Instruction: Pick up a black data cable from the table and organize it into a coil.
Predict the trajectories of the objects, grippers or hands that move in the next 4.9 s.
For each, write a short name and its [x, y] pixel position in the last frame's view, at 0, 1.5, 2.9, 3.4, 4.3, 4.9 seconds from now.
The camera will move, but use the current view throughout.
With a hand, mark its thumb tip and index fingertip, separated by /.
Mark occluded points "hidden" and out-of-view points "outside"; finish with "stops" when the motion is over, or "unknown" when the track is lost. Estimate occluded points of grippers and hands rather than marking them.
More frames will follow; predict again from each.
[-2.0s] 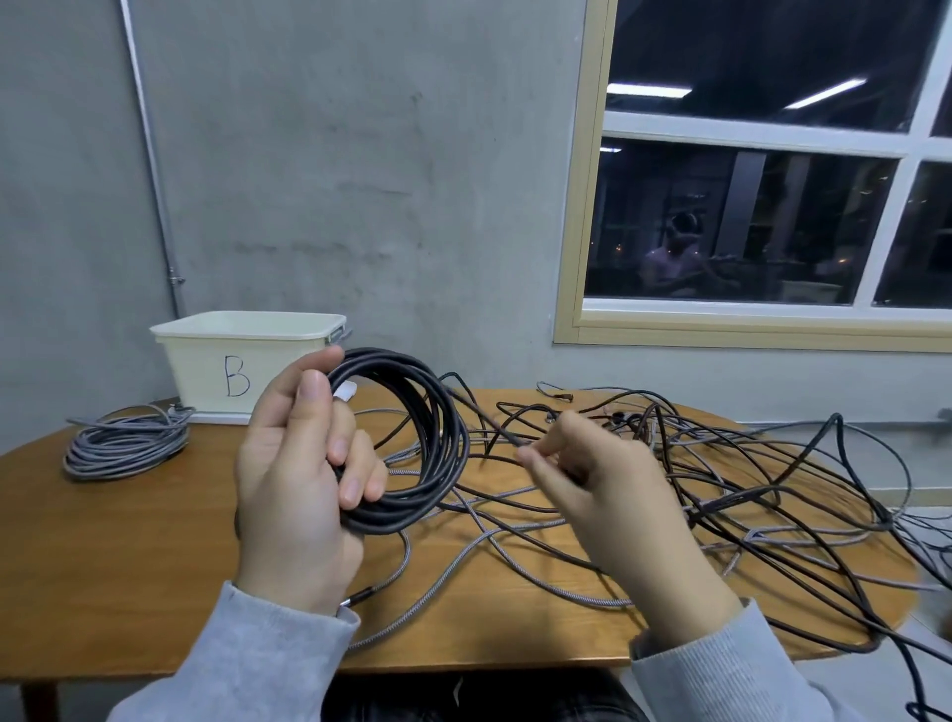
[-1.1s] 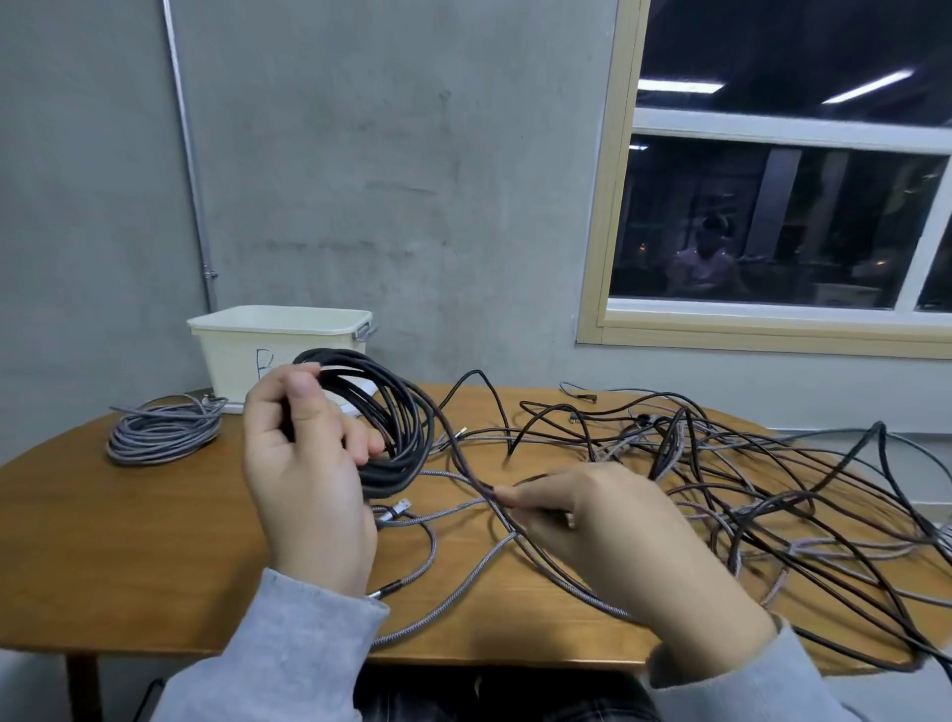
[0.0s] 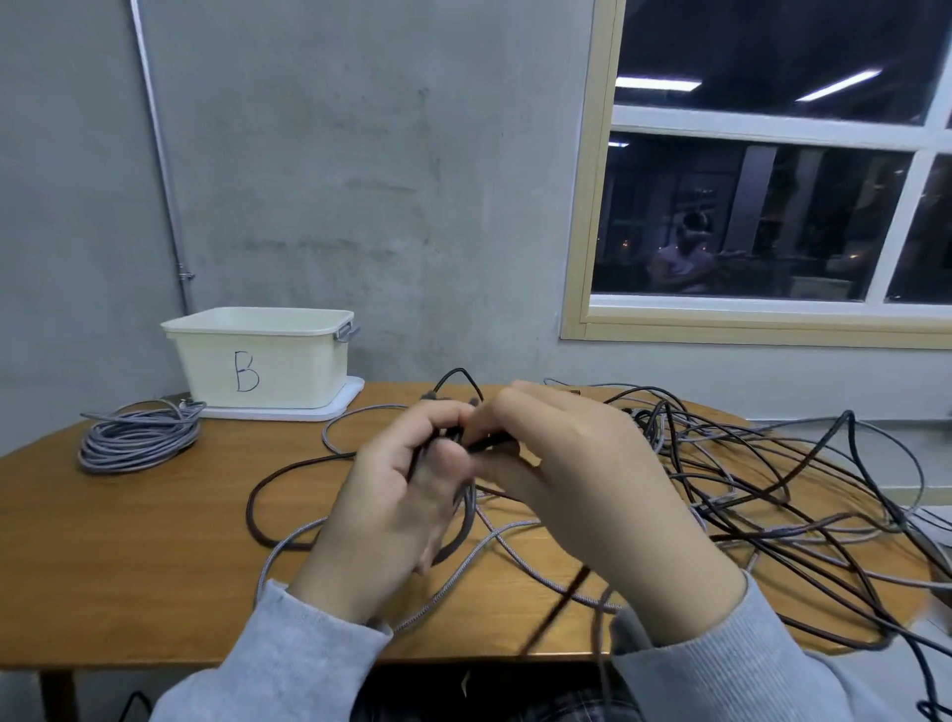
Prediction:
black data cable: [451, 484] [451, 426] [405, 433] [417, 433] [312, 414] [351, 414]
left hand: [480, 450]/[499, 421] [464, 389]/[468, 341] [342, 364]/[350, 372] [395, 370]/[392, 376] [263, 367]/[278, 371] [434, 408]/[423, 389]
right hand: [453, 450]/[469, 435] [509, 354]/[488, 345] [496, 459]/[468, 439] [446, 472]/[452, 476] [520, 464]/[517, 438] [472, 493]/[466, 491]

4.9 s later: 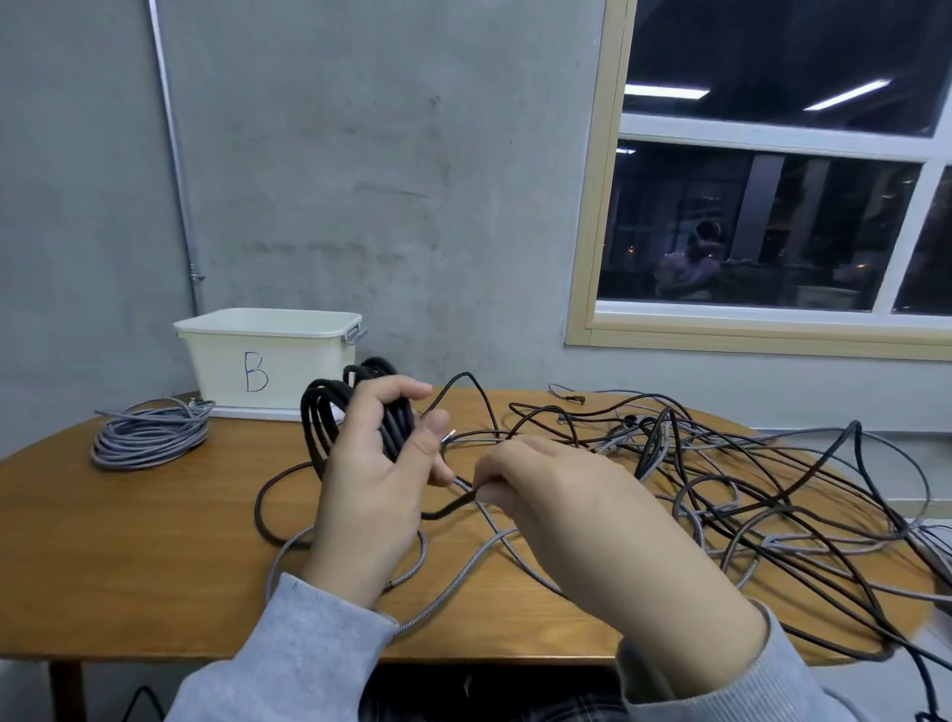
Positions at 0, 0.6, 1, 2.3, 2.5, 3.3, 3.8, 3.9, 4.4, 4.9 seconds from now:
black data cable: [364, 417] [458, 465] [482, 478] [510, 521] [511, 522] [407, 444] [408, 427] [403, 425] [378, 430] [389, 423]
left hand: [445, 412]/[436, 393] [498, 499]/[506, 433] [523, 511]/[523, 429] [507, 449]/[504, 385] [509, 452]/[516, 372] [324, 375]/[346, 370] [352, 367]/[351, 354] [365, 360]/[353, 348] [375, 383]/[328, 344] [485, 415]/[438, 363]
right hand: [481, 496]/[475, 494] [490, 488]/[494, 480] [561, 393]/[546, 392] [511, 430]/[524, 469] [503, 435]/[518, 472] [554, 450]/[567, 453] [522, 484]/[506, 480] [511, 491]/[497, 488] [486, 511]/[448, 476] [456, 520]/[451, 514]

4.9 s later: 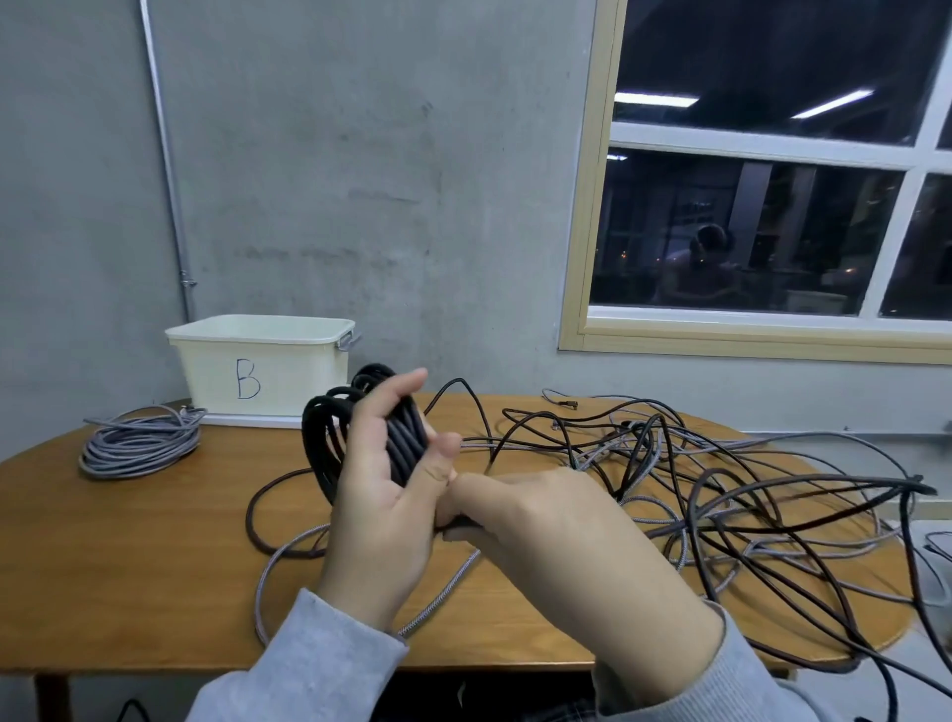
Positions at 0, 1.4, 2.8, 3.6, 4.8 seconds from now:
black data cable: [379, 432] [504, 538] [504, 523] [454, 483] [377, 438]
left hand: [475, 423]/[428, 372] [473, 453]/[508, 376] [444, 446]/[474, 371] [376, 400]/[404, 380] [301, 387]/[315, 392]
right hand: [447, 528]/[442, 521] [512, 414]/[495, 423] [544, 404]/[518, 468] [576, 437]/[535, 405] [577, 504]/[552, 468]

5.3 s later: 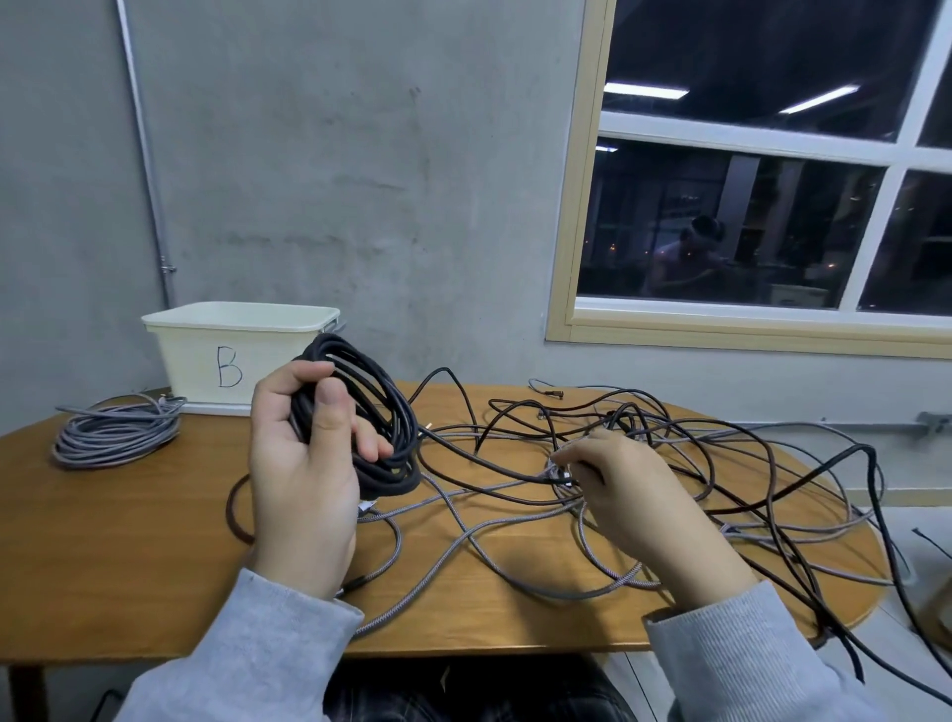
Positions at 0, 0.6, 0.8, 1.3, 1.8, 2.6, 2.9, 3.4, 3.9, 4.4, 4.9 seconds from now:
black data cable: [367, 417] [336, 416] [344, 414] [445, 468] [434, 387] [410, 359] [386, 384] [441, 445] [471, 486] [437, 449] [361, 426]
left hand: [332, 369]/[329, 366] [355, 387]/[327, 388] [410, 410]/[384, 400] [530, 566]/[499, 438] [478, 389]/[484, 353] [449, 358]/[446, 321] [434, 384]/[416, 346] [473, 435]/[464, 384] [475, 469]/[491, 393] [414, 402]/[412, 388] [334, 369]/[312, 371]
right hand: [575, 452]/[543, 440] [463, 494]/[441, 491] [446, 524]/[433, 540] [462, 499]/[472, 484] [620, 462]/[607, 423] [612, 391]/[569, 388] [569, 415]/[548, 397] [557, 333]/[543, 329] [531, 409]/[508, 405] [520, 451]/[503, 427] [516, 475]/[508, 458]

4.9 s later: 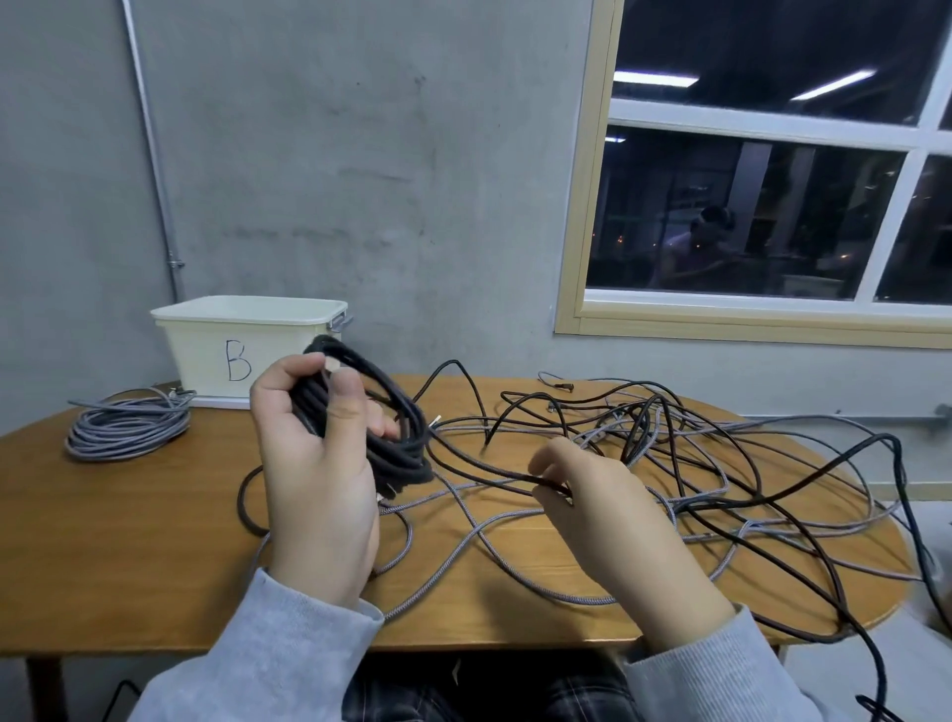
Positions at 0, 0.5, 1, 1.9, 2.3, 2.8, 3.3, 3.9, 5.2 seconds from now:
black data cable: [372, 417] [376, 423] [423, 452] [469, 494] [476, 508] [487, 525] [491, 536] [438, 495] [393, 452]
left hand: [344, 358]/[322, 360] [443, 425]/[441, 391] [538, 538]/[509, 428] [500, 488]/[506, 412] [497, 497]/[518, 411] [515, 488]/[514, 419] [493, 475]/[508, 413] [460, 435]/[445, 384] [392, 389]/[345, 358]
right hand: [530, 468]/[521, 450] [470, 500]/[453, 495] [480, 511]/[498, 505] [538, 443]/[518, 399] [490, 452]/[498, 392] [493, 464]/[479, 416] [486, 474]/[470, 439] [550, 424]/[542, 414] [479, 511]/[438, 487]

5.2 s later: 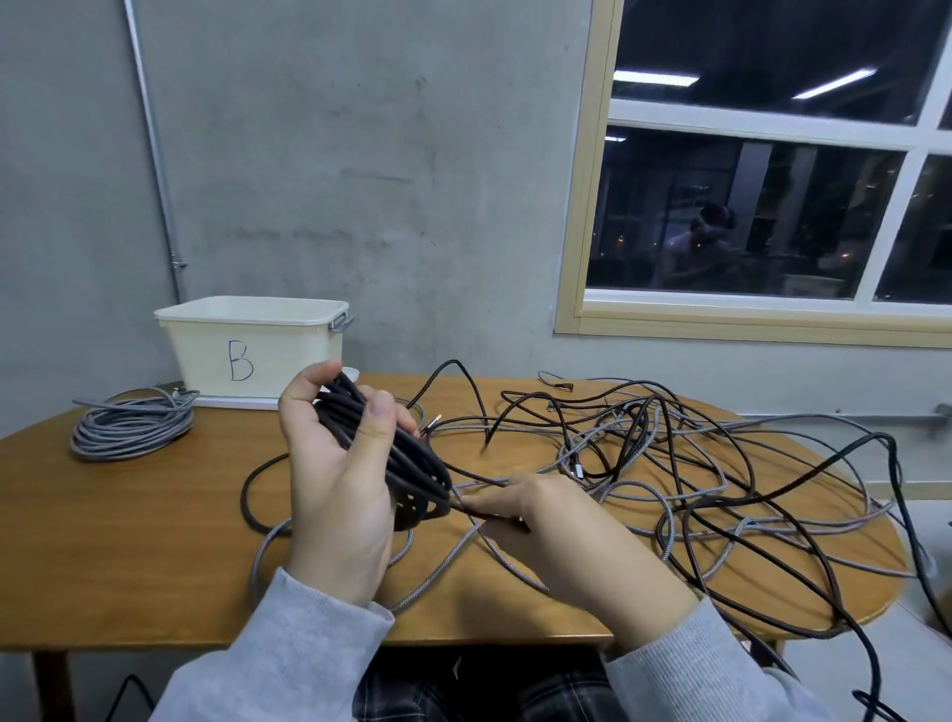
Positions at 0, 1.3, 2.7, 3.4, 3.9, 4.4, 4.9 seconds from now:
black data cable: [394, 451] [451, 470] [476, 467] [412, 429] [386, 444] [398, 441] [415, 448]
left hand: [394, 389]/[348, 359] [518, 494]/[483, 382] [476, 442]/[471, 363] [383, 374]/[374, 358] [417, 398]/[342, 347] [461, 427]/[418, 378] [480, 450]/[460, 390]
right hand: [479, 509]/[439, 485] [470, 440]/[467, 438] [536, 424]/[512, 420] [516, 457]/[517, 478] [476, 487]/[459, 451] [460, 497]/[471, 498] [466, 478]/[488, 472]

